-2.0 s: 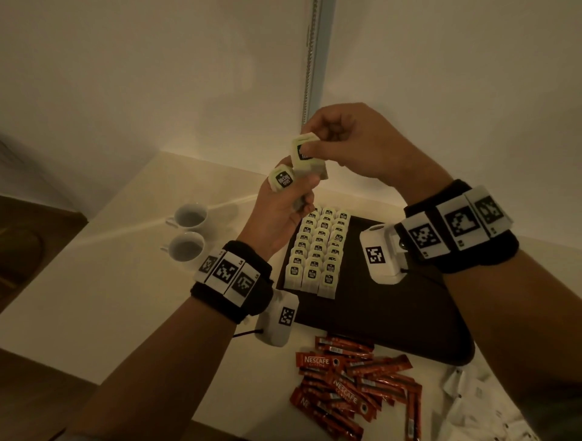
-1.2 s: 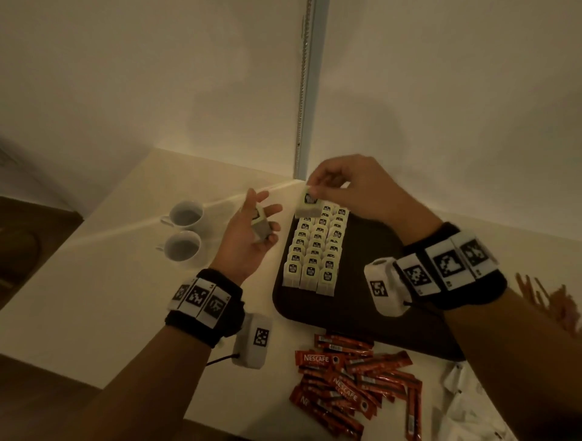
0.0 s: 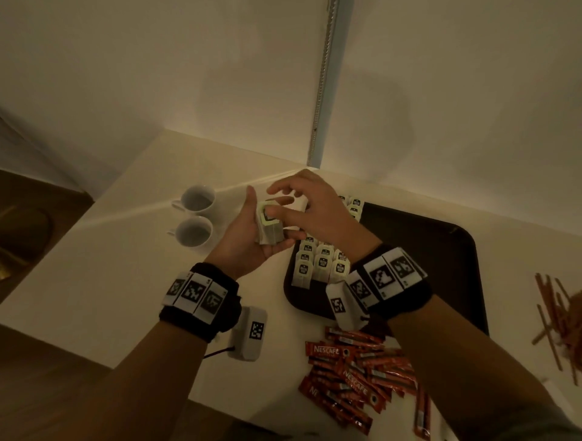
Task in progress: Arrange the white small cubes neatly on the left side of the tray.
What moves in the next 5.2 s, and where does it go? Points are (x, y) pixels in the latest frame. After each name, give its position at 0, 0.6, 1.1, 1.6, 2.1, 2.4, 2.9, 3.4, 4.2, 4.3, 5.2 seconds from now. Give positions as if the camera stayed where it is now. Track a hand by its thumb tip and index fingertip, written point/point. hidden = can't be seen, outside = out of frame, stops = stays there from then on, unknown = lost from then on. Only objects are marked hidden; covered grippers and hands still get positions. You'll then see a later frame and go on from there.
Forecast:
white tea bag packet: (270, 223) (311, 157) (326, 164) (326, 147) (345, 204) (332, 280) (321, 279) stops
white tea bag packet: hidden (287, 182) (294, 165) (296, 177) (271, 208) (259, 202) (250, 204) (266, 203) (324, 138) (322, 136) (326, 144)
left hand: (250, 186)/(294, 199) (324, 167)/(324, 160) (329, 150)/(337, 151) (337, 165)/(336, 154) (273, 189)/(279, 192) (257, 188)/(266, 188) (238, 184)/(259, 186) (254, 183)/(280, 187) (343, 157)/(349, 130) (338, 144)/(345, 122) (338, 159)/(347, 128)
right hand: (270, 206)/(271, 193) (297, 119)/(305, 127) (297, 126)/(310, 130) (312, 105)/(321, 117) (340, 178)/(343, 184) (337, 267)/(333, 264) (325, 265)/(326, 264) (319, 224)/(319, 223) (304, 111)/(311, 104) (306, 111)/(312, 107) (320, 116)/(326, 115)

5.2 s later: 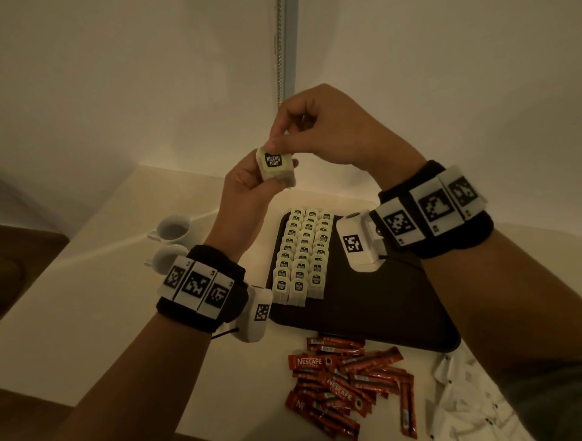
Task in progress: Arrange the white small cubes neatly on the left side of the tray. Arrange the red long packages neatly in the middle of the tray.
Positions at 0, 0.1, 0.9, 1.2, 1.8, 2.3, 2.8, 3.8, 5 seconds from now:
white tea bag packet: (276, 166) (277, 170) (285, 167) (286, 160) (299, 173) (324, 299) (317, 297) stops
bunch of red Nescafe sachets: (355, 371) (355, 371) (355, 371) (355, 371) (355, 371) (355, 371) (355, 371) (360, 375) (376, 276)
left hand: (289, 178)/(292, 151) (290, 172)/(291, 153) (301, 180)/(301, 161) (303, 177)/(296, 151) (305, 179)/(307, 169) (236, 311)/(238, 306) (185, 396)/(191, 390) (188, 425)/(196, 418) (367, 321)/(366, 277)
right hand: (264, 144)/(271, 142) (266, 147)/(274, 146) (273, 146)/(277, 141) (278, 136)/(283, 133) (293, 151)/(293, 151) (325, 286)/(324, 285) (322, 286)/(322, 285) (336, 390)/(342, 346) (362, 264)/(350, 250)

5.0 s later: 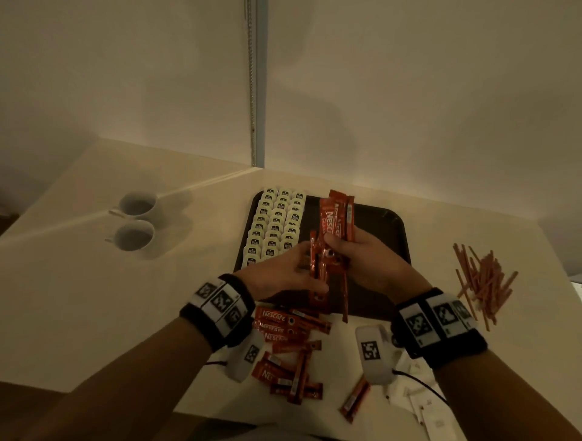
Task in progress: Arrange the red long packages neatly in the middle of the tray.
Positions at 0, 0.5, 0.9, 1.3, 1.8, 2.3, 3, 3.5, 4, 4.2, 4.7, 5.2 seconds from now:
bunch of red Nescafe sachets: (334, 241) (315, 220) (301, 211) (283, 210) (299, 207) (304, 218) (304, 191) (309, 191) (304, 182) (301, 184) (283, 179) (270, 178)
red Nescafe sachet: hidden hidden hidden hidden hidden hidden hidden (324, 199) (335, 207) (331, 202) (316, 205) (332, 211)
left hand: (329, 290)/(331, 250) (312, 206)/(323, 205) (314, 204)/(323, 200) (292, 193)/(299, 194) (318, 216)/(321, 219) (313, 198)/(328, 203) (314, 189)/(321, 186) (319, 193)/(323, 190) (316, 191)/(314, 189) (313, 198)/(312, 193) (295, 194)/(291, 190) (270, 196)/(270, 204)
right hand: (325, 235)/(315, 223) (301, 217)/(296, 204) (299, 208)/(318, 180) (331, 210)/(336, 166) (303, 168)/(297, 142) (297, 275)/(277, 184) (305, 224)/(305, 181) (317, 199)/(331, 167) (334, 201)/(335, 171) (340, 199)/(341, 190) (334, 209)/(328, 200) (344, 214)/(344, 208)

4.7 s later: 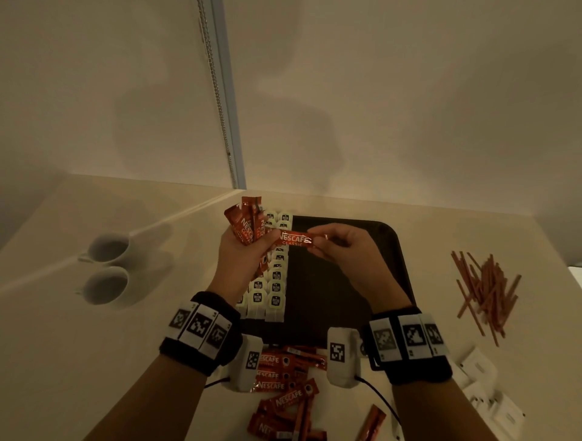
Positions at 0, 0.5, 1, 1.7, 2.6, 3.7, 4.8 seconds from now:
bunch of red Nescafe sachets: (251, 231) (232, 241) (228, 247) (259, 233) (241, 226) (239, 241) (241, 221)
red Nescafe sachet: (299, 239) (321, 233) (311, 230) hidden hidden (310, 225) (310, 225)
red Nescafe sachet: hidden hidden hidden (277, 230) (286, 226) (311, 231) hidden
left hand: (275, 228)/(270, 225) (248, 231)/(250, 240) (234, 238)/(243, 242) (276, 223)/(276, 222) (264, 223)/(261, 217) (244, 234)/(254, 233) (251, 198)/(262, 208)
right hand: (318, 242)/(311, 234) (334, 235)/(333, 228) (321, 227)/(330, 225) (278, 220)/(279, 208) (301, 227)/(298, 221) (322, 230)/(328, 226) (291, 218)/(297, 217)

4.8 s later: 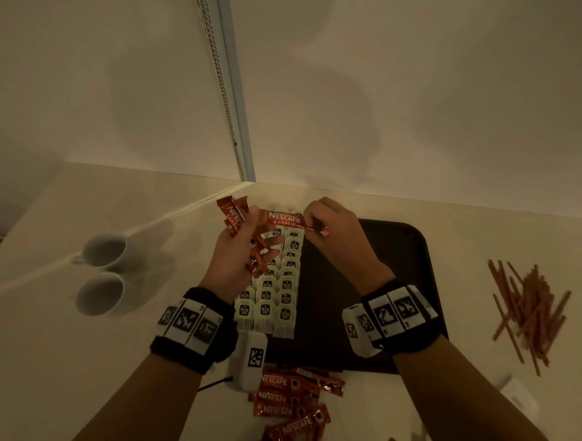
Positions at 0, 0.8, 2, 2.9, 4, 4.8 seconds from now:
bunch of red Nescafe sachets: (245, 232) (248, 241) (242, 253) (244, 252) (255, 243) (243, 234)
red Nescafe sachet: (290, 219) (290, 222) (327, 246) (325, 237) stops
red Nescafe sachet: hidden hidden hidden hidden (279, 227) (290, 219)
left hand: (257, 206)/(270, 215) (277, 231)/(274, 226) (257, 238)/(258, 242) (256, 238)/(264, 239) (274, 229)/(277, 226) (263, 216)/(266, 216)
right hand: (304, 226)/(311, 227) (306, 224)/(307, 215) (342, 248)/(344, 241) (339, 236)/(345, 230) (286, 211)/(286, 204) (319, 218)/(314, 211)

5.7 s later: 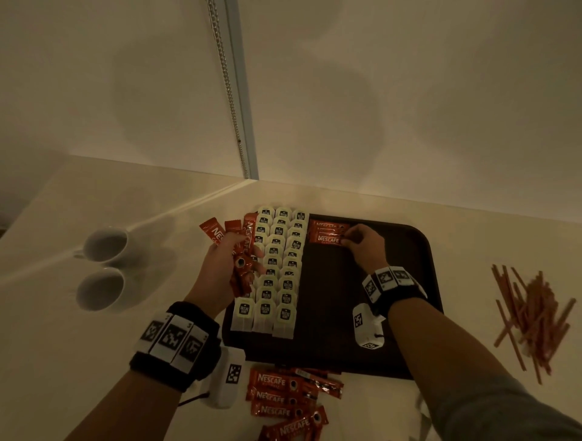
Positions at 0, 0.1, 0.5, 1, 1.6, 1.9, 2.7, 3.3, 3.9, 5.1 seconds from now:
bunch of red Nescafe sachets: (238, 252) (238, 251) (249, 248) (246, 245) (242, 246) (244, 240) (242, 250) (251, 254) (258, 251) (252, 246)
red Nescafe sachet: hidden hidden (264, 229) (293, 244) (278, 217) (283, 223) (336, 247) (330, 242) (327, 247) (327, 247)
red Nescafe sachet: hidden hidden hidden hidden hidden hidden hidden (252, 241) (271, 235) (297, 222)
left hand: (243, 235)/(255, 241) (243, 236)/(255, 239) (260, 231)/(266, 233) (273, 227)/(272, 226) (259, 221)/(265, 217) (271, 221)/(272, 214) (245, 231)/(245, 243) (253, 239)/(266, 243) (270, 232)/(276, 232) (267, 220)/(272, 227)
right hand: (344, 241)/(346, 234) (343, 240)/(346, 234) (331, 223)/(337, 220) (282, 233)/(276, 219) (300, 202)/(294, 193) (297, 212)/(293, 203) (349, 248)/(350, 243) (342, 244)/(344, 237) (317, 225)/(321, 225) (317, 218)/(319, 215)

